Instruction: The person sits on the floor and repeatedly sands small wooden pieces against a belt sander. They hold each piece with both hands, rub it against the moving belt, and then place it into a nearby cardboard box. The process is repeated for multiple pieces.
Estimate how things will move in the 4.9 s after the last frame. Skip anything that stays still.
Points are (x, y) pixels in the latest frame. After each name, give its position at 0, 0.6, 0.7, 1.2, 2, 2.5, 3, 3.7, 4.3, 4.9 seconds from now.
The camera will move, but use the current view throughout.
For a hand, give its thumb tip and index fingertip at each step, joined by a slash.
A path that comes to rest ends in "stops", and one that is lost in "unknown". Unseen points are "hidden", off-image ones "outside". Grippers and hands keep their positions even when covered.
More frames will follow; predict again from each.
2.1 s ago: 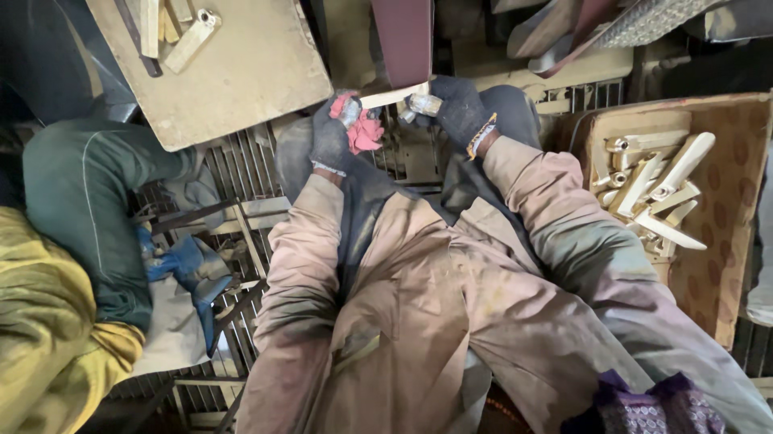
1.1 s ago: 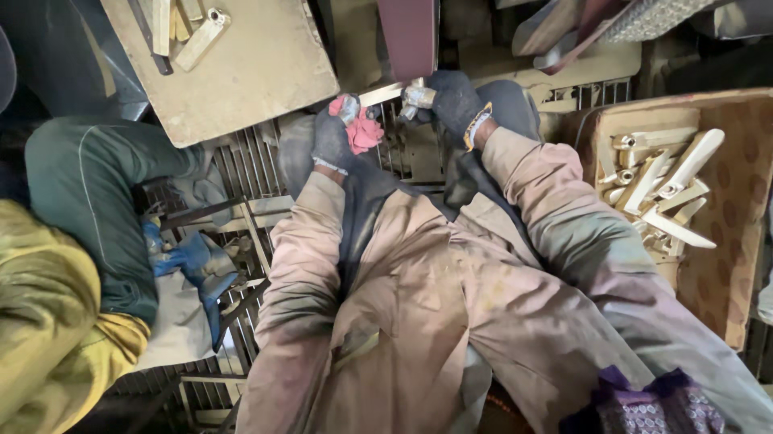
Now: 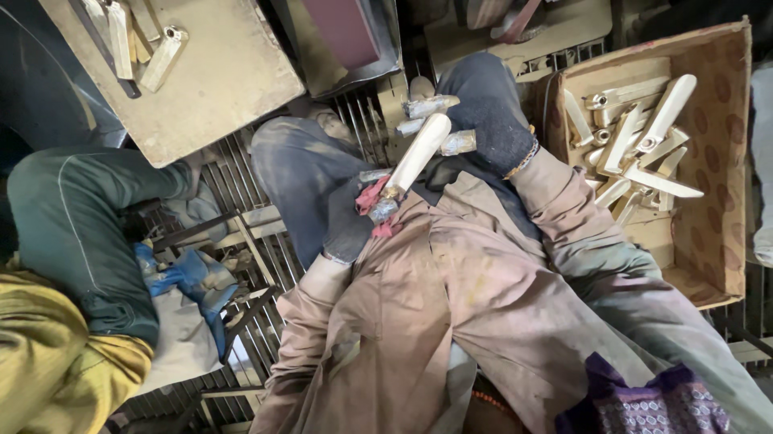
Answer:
brass lever handle: (417, 154) (371, 89) (369, 78) (360, 80) (394, 106) (497, 129) (650, 155) (643, 153) stops
left hand: (390, 204)/(389, 180) (321, 109)/(329, 97) (322, 94)/(328, 84) (320, 98)/(321, 87) (355, 134)/(366, 126) (407, 164)/(417, 150) (398, 166)/(410, 151) (391, 158)/(401, 148) (330, 151)/(326, 132) (157, 66)/(162, 72)
right hand: (445, 153)/(423, 128) (393, 98)/(390, 86) (386, 77)/(380, 73) (373, 73)/(372, 72) (418, 83)/(422, 76) (561, 87)/(527, 64) (690, 127)/(693, 104) (515, 118)/(513, 90) (438, 96)/(436, 84) (433, 77)/(423, 69)

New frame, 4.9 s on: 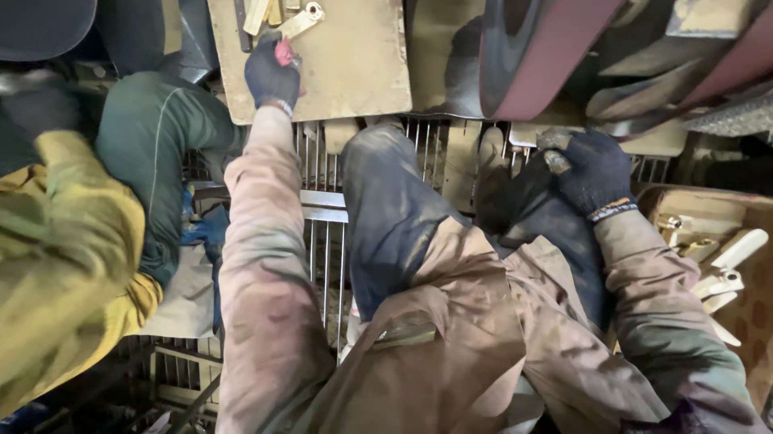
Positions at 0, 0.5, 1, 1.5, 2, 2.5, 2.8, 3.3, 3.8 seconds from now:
brass lever handle: (300, 23) (301, 14) (327, 72) (333, 86) (327, 158) (466, 232) (481, 249) (526, 212) (513, 197)
left hand: (283, 41)/(284, 48) (297, 42)/(293, 38) (326, 95)/(314, 94) (337, 112)/(332, 113) (304, 186)/(316, 176) (401, 242)/(420, 221) (432, 268)/(449, 240) (389, 213)/(362, 175) (410, 199)/(409, 174)
right hand: (550, 156)/(544, 146) (546, 145)/(541, 131) (542, 144)/(537, 133) (543, 145)/(540, 132) (543, 154)/(542, 141) (478, 253)/(470, 202) (507, 268)/(493, 235) (553, 233)/(548, 221) (542, 210)/(536, 194)

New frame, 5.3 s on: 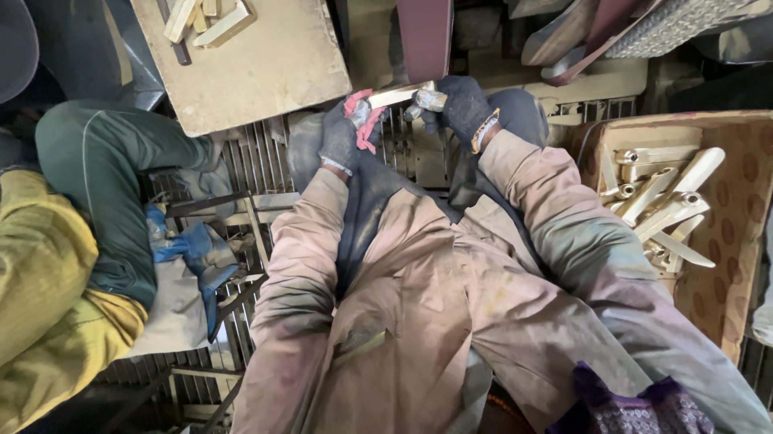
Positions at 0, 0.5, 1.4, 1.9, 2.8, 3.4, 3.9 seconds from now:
brass lever handle: (396, 95) (400, 93) (428, 83) (436, 92) (401, 92) stops
left hand: (358, 105)/(368, 93) (369, 106)/(370, 90) (389, 92)/(394, 78) (397, 104)/(398, 84) (362, 104)/(365, 86) (369, 103)/(366, 86) (368, 102)/(370, 85)
right hand: (420, 93)/(422, 106) (422, 92)/(426, 101) (445, 90)/(443, 91) (455, 96)/(450, 90) (426, 101)/(420, 102) stops

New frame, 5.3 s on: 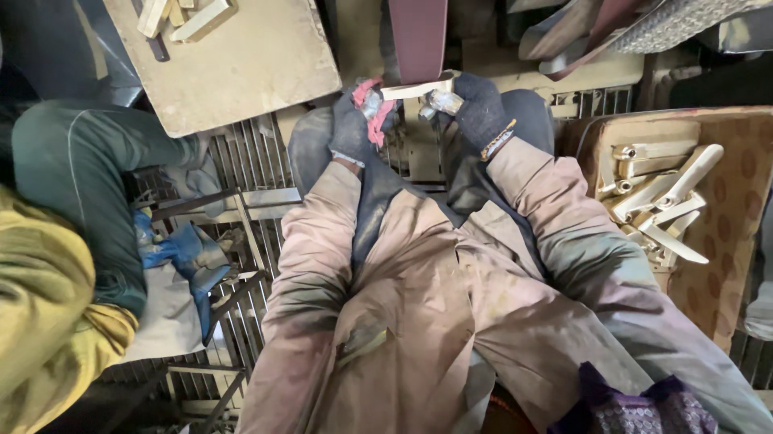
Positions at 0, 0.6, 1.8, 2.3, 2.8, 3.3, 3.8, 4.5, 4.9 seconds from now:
brass lever handle: (415, 89) (418, 86) (442, 114) (439, 86) (441, 86) (436, 85) (433, 87) (426, 84) (425, 88)
left hand: (377, 99)/(379, 83) (375, 95)/(380, 78) (388, 133)/(396, 111) (397, 98)/(396, 85) (401, 89)/(402, 75) (397, 93)/(399, 78) (390, 99)/(392, 81) stops
right hand: (433, 102)/(431, 105) (436, 99)/(434, 103) (461, 136)/(467, 119) (464, 89)/(460, 88) (457, 88)/(454, 85) (453, 89)/(451, 83) (447, 94)/(446, 83) (439, 99)/(439, 84) (435, 101)/(435, 83)

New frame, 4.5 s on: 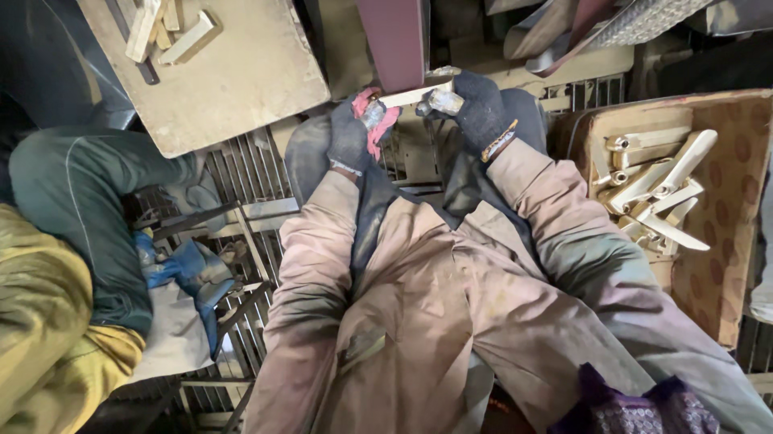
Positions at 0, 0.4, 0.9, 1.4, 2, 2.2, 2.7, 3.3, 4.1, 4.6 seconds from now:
brass lever handle: (413, 94) (412, 99) (411, 102) (425, 136) (443, 159) (437, 110) (434, 89) (427, 91) (422, 100) (406, 98)
left hand: (375, 109)/(376, 94) (380, 111)/(379, 94) (372, 109)/(377, 96) (378, 161)/(384, 148) (395, 187)/(396, 159) (387, 129)/(394, 109) (395, 95)/(398, 80) (380, 84)/(391, 73) (382, 112)/(386, 101) (364, 111)/(368, 97)
right hand: (425, 110)/(424, 94) (420, 112)/(420, 94) (417, 118)/(416, 96) (448, 155)/(446, 125) (462, 179)/(467, 150) (454, 131)/(457, 113) (459, 87)/(453, 84) (447, 86)/(442, 85) (443, 105)/(436, 102) (431, 108)/(425, 106)

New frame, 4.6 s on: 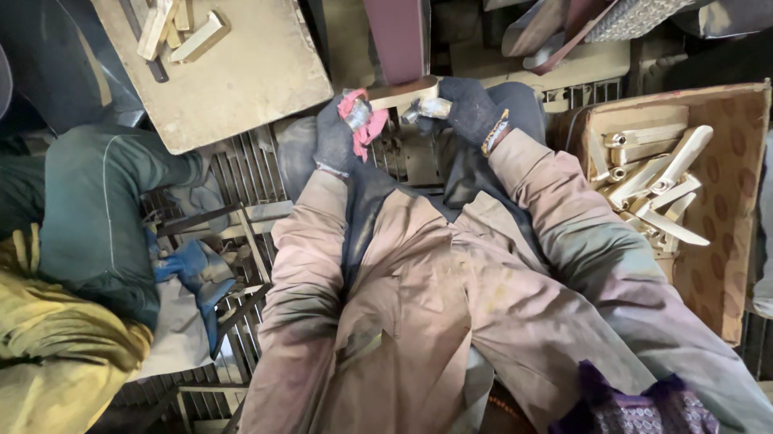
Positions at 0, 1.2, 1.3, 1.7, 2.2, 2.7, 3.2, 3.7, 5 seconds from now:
brass lever handle: (401, 95) (391, 97) (389, 97) (386, 99) (428, 147) (444, 161) (444, 160) (426, 142) (534, 145)
left hand: (359, 109)/(363, 95) (352, 109)/(354, 97) (351, 111)/(353, 97) (354, 109)/(354, 95) (386, 183)/(395, 164) (412, 199)/(414, 176) (399, 190)/(409, 173) (378, 164)/(384, 143) (392, 131)/(402, 123)
right hand: (425, 104)/(419, 103) (409, 101)/(405, 102) (411, 102)/(407, 99) (411, 98)/(407, 100) (452, 146)/(448, 120) (466, 167)/(458, 135) (465, 165)/(463, 136) (453, 156)/(460, 129) (575, 164)/(560, 147)

